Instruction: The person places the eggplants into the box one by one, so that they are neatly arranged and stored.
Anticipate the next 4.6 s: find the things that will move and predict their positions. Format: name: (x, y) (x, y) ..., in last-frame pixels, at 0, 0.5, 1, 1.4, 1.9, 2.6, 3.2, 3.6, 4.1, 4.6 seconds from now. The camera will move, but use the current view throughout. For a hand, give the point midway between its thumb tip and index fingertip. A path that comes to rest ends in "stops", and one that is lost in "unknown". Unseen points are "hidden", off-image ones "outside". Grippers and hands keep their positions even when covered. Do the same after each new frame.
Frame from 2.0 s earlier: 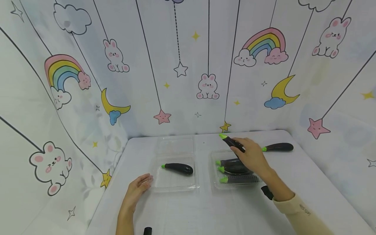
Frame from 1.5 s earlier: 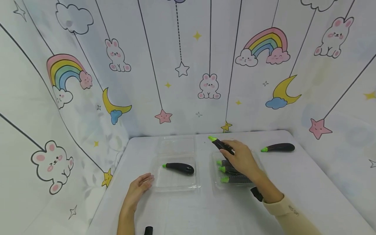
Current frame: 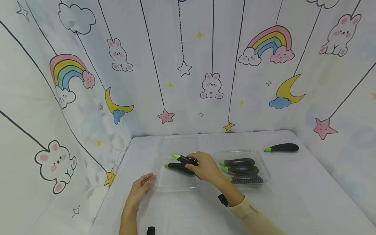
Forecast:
dark purple eggplant with green stem: (188, 161) (182, 161) (179, 166) (178, 169) (179, 172) stops
right hand: (187, 163) (180, 163) (177, 168) (177, 171) (182, 172) (182, 172) (187, 169) (191, 164) (200, 157) (212, 152)

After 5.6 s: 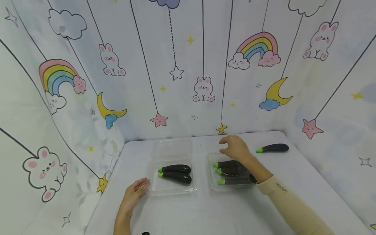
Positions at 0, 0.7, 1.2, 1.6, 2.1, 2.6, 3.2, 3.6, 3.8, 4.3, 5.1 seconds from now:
dark purple eggplant with green stem: (274, 148) (274, 148) (274, 148) (274, 148) (271, 148) (271, 148) (272, 147) (271, 141) (268, 137) (256, 132) (228, 135)
right hand: (221, 148) (241, 141) (258, 142) (266, 144) (273, 146) (274, 148) (276, 147) (273, 142) (270, 138) (258, 132) (231, 136)

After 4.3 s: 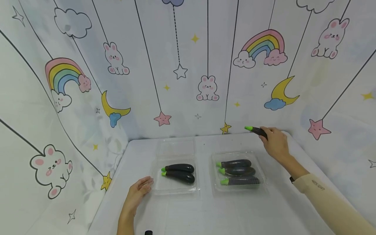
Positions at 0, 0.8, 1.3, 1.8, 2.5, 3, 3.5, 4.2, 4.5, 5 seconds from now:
dark purple eggplant with green stem: (261, 133) (233, 136) (223, 137) (216, 142) (208, 147) (201, 154) (195, 158) (187, 164) (180, 170) (174, 175)
right hand: (263, 132) (235, 135) (225, 138) (217, 142) (210, 148) (203, 154) (196, 159) (188, 165) (183, 171) (176, 176)

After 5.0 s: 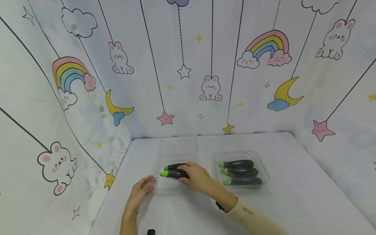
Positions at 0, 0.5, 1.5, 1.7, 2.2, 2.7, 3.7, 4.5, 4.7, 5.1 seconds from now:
dark purple eggplant with green stem: (177, 174) (176, 179) (177, 182) (177, 181) (178, 181) (178, 184) stops
left hand: (153, 180) (153, 180) (153, 181) (153, 181) (153, 181) (153, 181) (150, 173) (154, 161) (155, 160) (157, 159)
right hand: (179, 176) (178, 180) (177, 185) (177, 185) (177, 185) (178, 179) (190, 155) (199, 150) (201, 151) (200, 154)

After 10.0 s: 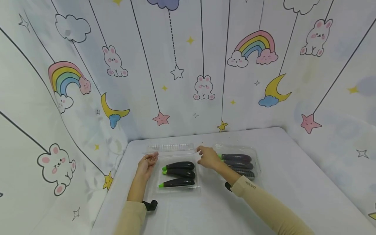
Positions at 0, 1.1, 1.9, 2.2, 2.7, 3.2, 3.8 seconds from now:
left hand: (154, 158) (151, 161) (149, 177) (150, 179) (150, 183) (150, 186) (151, 188)
right hand: (198, 158) (202, 163) (198, 162) (199, 166) (200, 175) (199, 181) (198, 185)

